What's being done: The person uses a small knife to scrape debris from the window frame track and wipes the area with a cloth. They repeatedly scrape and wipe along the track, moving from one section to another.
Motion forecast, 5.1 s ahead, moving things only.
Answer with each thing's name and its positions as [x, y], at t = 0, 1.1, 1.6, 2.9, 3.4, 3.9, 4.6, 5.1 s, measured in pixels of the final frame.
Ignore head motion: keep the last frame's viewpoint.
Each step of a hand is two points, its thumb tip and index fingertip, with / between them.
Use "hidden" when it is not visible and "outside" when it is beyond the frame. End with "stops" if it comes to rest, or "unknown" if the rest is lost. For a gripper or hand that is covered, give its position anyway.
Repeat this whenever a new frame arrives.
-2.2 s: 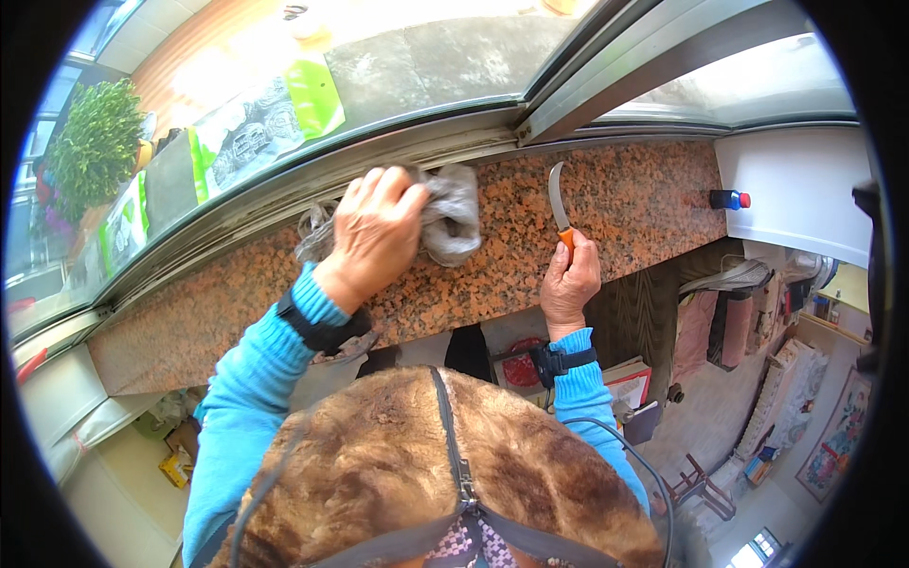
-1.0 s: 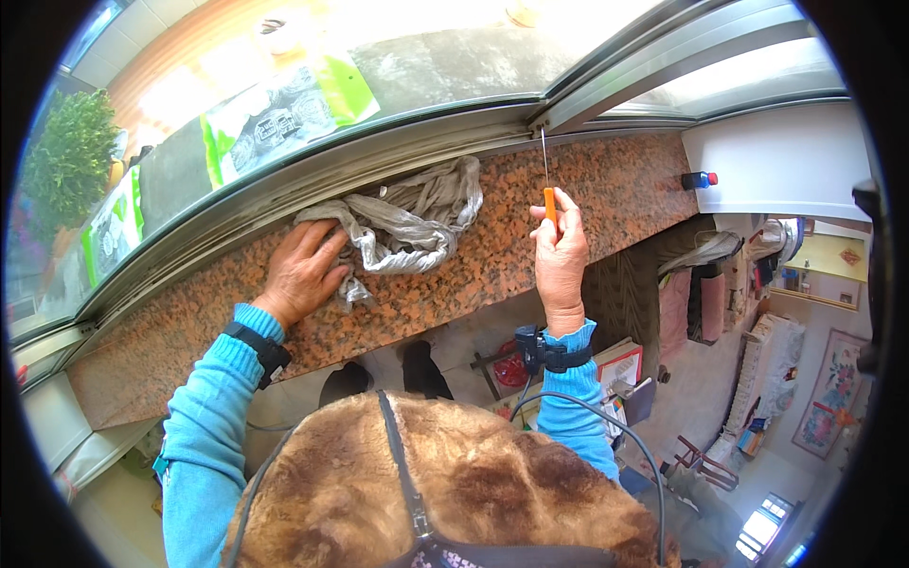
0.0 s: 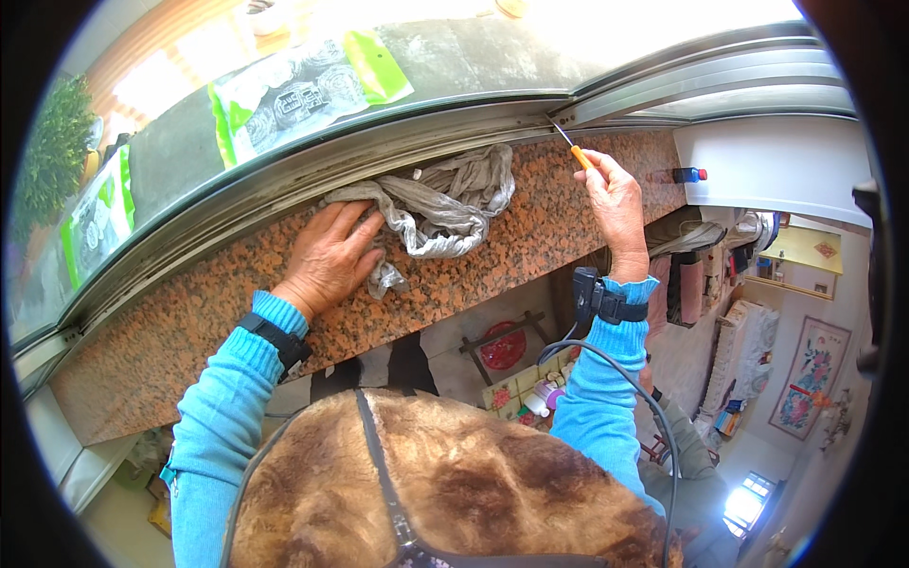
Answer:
small curved knife with orange handle: [574, 148] [571, 136] [573, 134] [562, 225] [552, 291] [557, 315] [531, 412] [520, 468]
left hand: [373, 252]/[379, 213] [371, 251]/[379, 211] [371, 250]/[378, 211] [403, 217]/[404, 202] [461, 111]/[469, 109] [475, 111]/[475, 110] [474, 353]/[473, 351] [471, 398]/[471, 395]
right hand: [586, 168]/[582, 150] [588, 148]/[583, 137] [588, 145]/[584, 134] [562, 252]/[557, 233] [552, 316]/[551, 296] [557, 340]/[557, 321] [526, 431]/[530, 415] [509, 483]/[517, 470]

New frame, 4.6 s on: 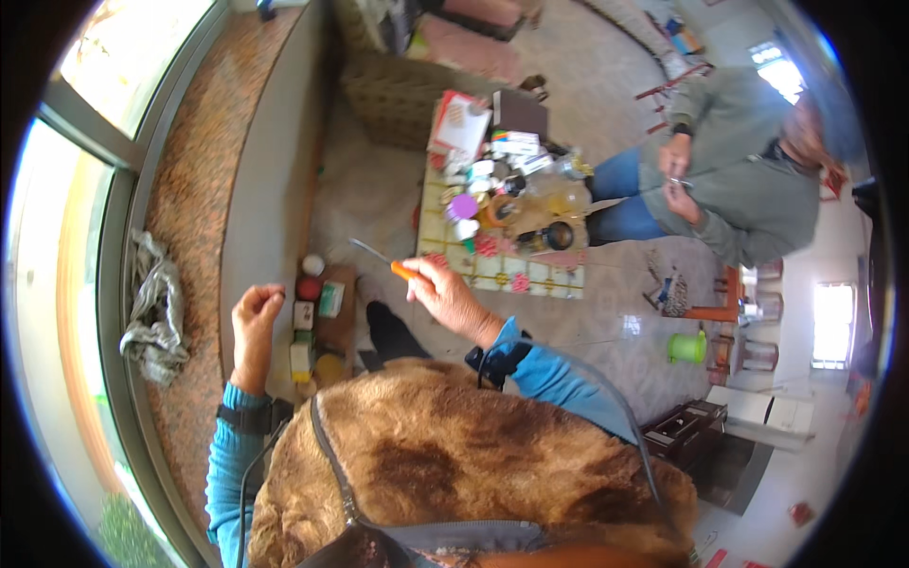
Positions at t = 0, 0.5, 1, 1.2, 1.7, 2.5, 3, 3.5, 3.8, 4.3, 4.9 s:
small curved knife with orange handle: [391, 264] [459, 311] [480, 351] [495, 350] [453, 341] [233, 181] [181, 147] [167, 161] [162, 196] [195, 175] [188, 167]
left hand: [277, 297]/[279, 296] [353, 312]/[353, 310] [486, 349]/[490, 352] [505, 361]/[513, 356] [348, 321]/[360, 298] [181, 389]/[164, 388] [186, 400]/[170, 395] [183, 396]/[167, 390] [176, 396]/[161, 392] [173, 398]/[161, 393] [201, 417]/[179, 413]
right hand: [409, 281]/[400, 265] [470, 332]/[466, 313] [486, 378]/[492, 351] [498, 377]/[507, 353] [468, 365]/[462, 341] [254, 190]/[240, 177] [200, 147]/[187, 141] [184, 160]/[174, 156] [180, 192]/[167, 188] [217, 174]/[198, 168] [212, 181]/[194, 167]

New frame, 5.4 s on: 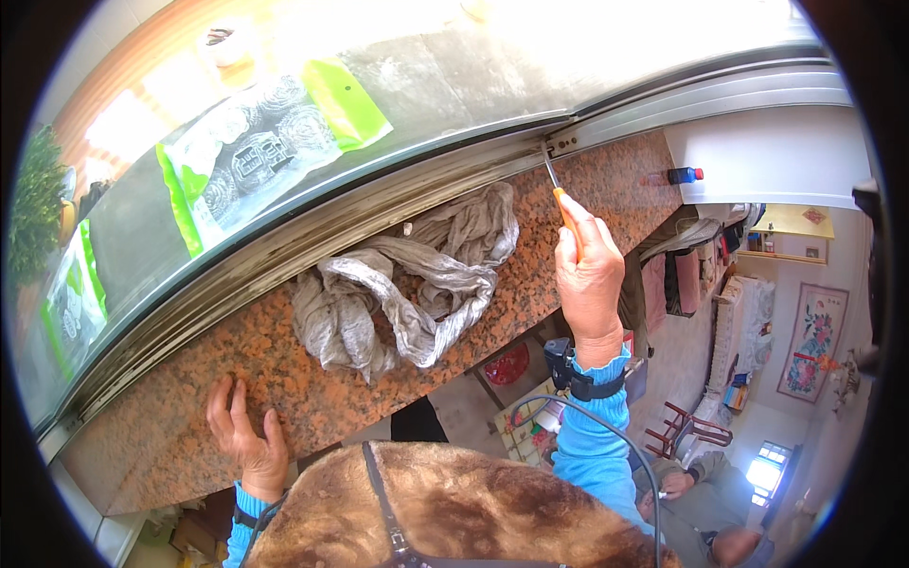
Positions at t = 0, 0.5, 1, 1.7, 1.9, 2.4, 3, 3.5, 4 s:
small curved knife with orange handle: [557, 189] [549, 176] [554, 169] [551, 167] [553, 174] [552, 172] [549, 183] [583, 185] [563, 181]
right hand: [569, 231]/[567, 194] [558, 217]/[556, 181] [558, 209]/[556, 176] [554, 205]/[551, 174] [559, 210]/[556, 178] [564, 205]/[558, 175] [569, 218]/[561, 185] [600, 224]/[592, 188] [581, 213]/[573, 186]

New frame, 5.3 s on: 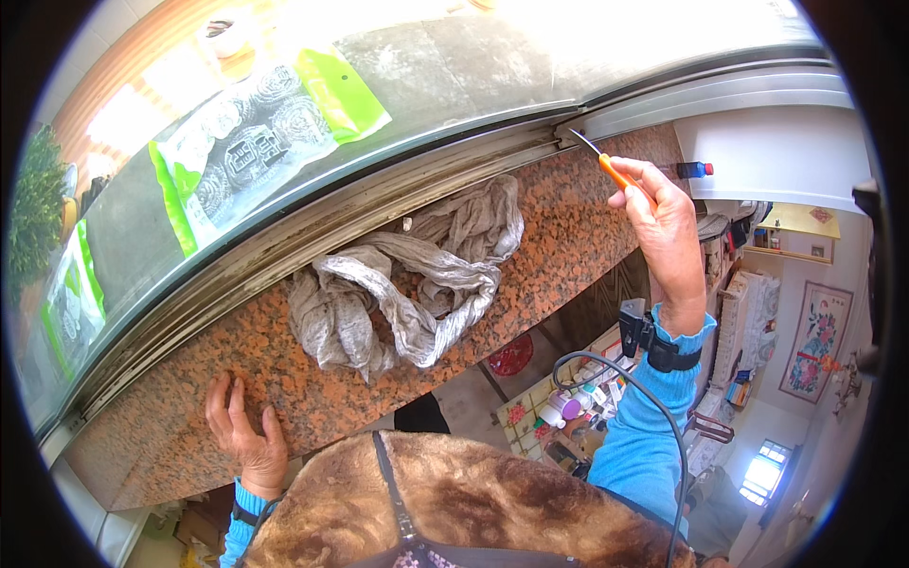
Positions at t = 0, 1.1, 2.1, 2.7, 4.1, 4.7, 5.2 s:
small curved knife with orange handle: [602, 158] [556, 160] [553, 158] [548, 162] [567, 157] [546, 171] [463, 314]
right hand: [624, 188]/[610, 161] [563, 201]/[559, 167] [558, 205]/[561, 165] [547, 208]/[556, 176] [584, 186]/[580, 162] [575, 208]/[559, 177] [488, 345]/[478, 317]

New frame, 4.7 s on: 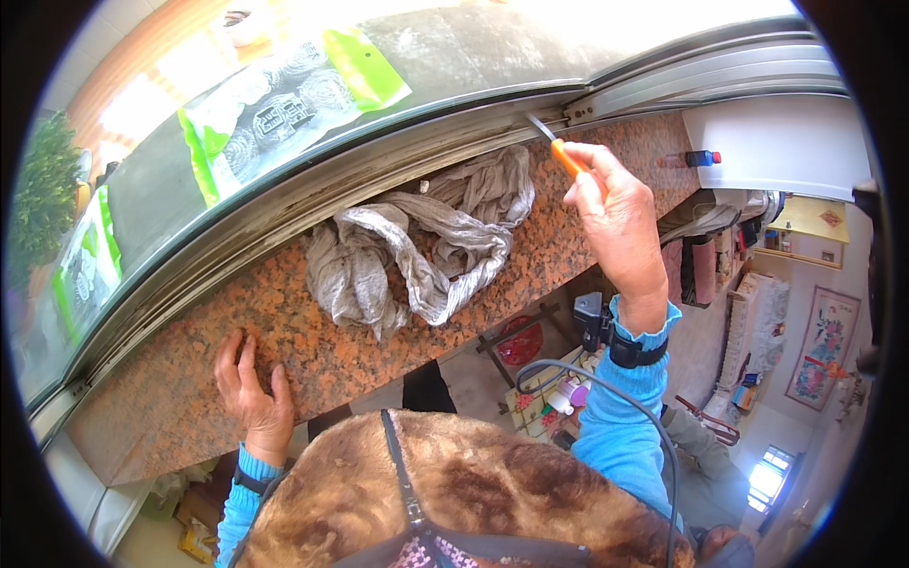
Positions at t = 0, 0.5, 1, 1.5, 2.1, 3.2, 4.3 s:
small curved knife with orange handle: [555, 142] [476, 277] [497, 304] [501, 308] [599, 229] [589, 205] [585, 205]
grey cloth rag: [420, 241] [420, 241] [417, 238] [407, 221] [266, 383] [477, 210] [469, 212]
left hand: [272, 369]/[250, 339] [274, 356]/[252, 327] [381, 305]/[385, 270] [440, 261]/[443, 248] [101, 329]/[108, 291] [537, 160]/[549, 116] [547, 148]/[554, 120]
right hand: [582, 176]/[568, 148] [499, 311]/[490, 279] [512, 339]/[508, 308] [522, 336]/[510, 310] [595, 259]/[601, 236] [570, 235]/[590, 213] [566, 237]/[586, 215]

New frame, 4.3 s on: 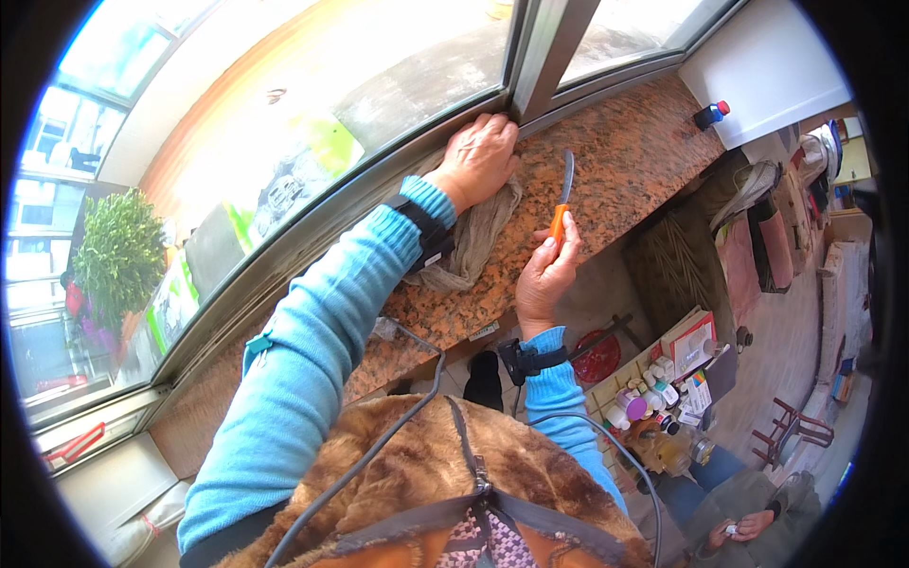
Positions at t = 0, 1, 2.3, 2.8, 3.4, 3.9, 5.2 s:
small curved knife with orange handle: [562, 203] [589, 196] [572, 197] [571, 203] [567, 204] [559, 203] [535, 135]
grey cloth rag: [466, 234] [343, 296] [279, 303] [313, 301] [336, 278] stops
left hand: [513, 159]/[512, 130] [318, 273]/[325, 247] [360, 229]/[349, 222] [459, 158]/[454, 153] [502, 153]/[513, 134] [496, 141]/[501, 129] [497, 150]/[498, 135]
right hand: [550, 240]/[567, 213] [581, 224]/[593, 202] [566, 228]/[578, 205] [564, 236]/[578, 211] [555, 240]/[571, 213] [554, 238]/[566, 209] [562, 143]/[553, 133]

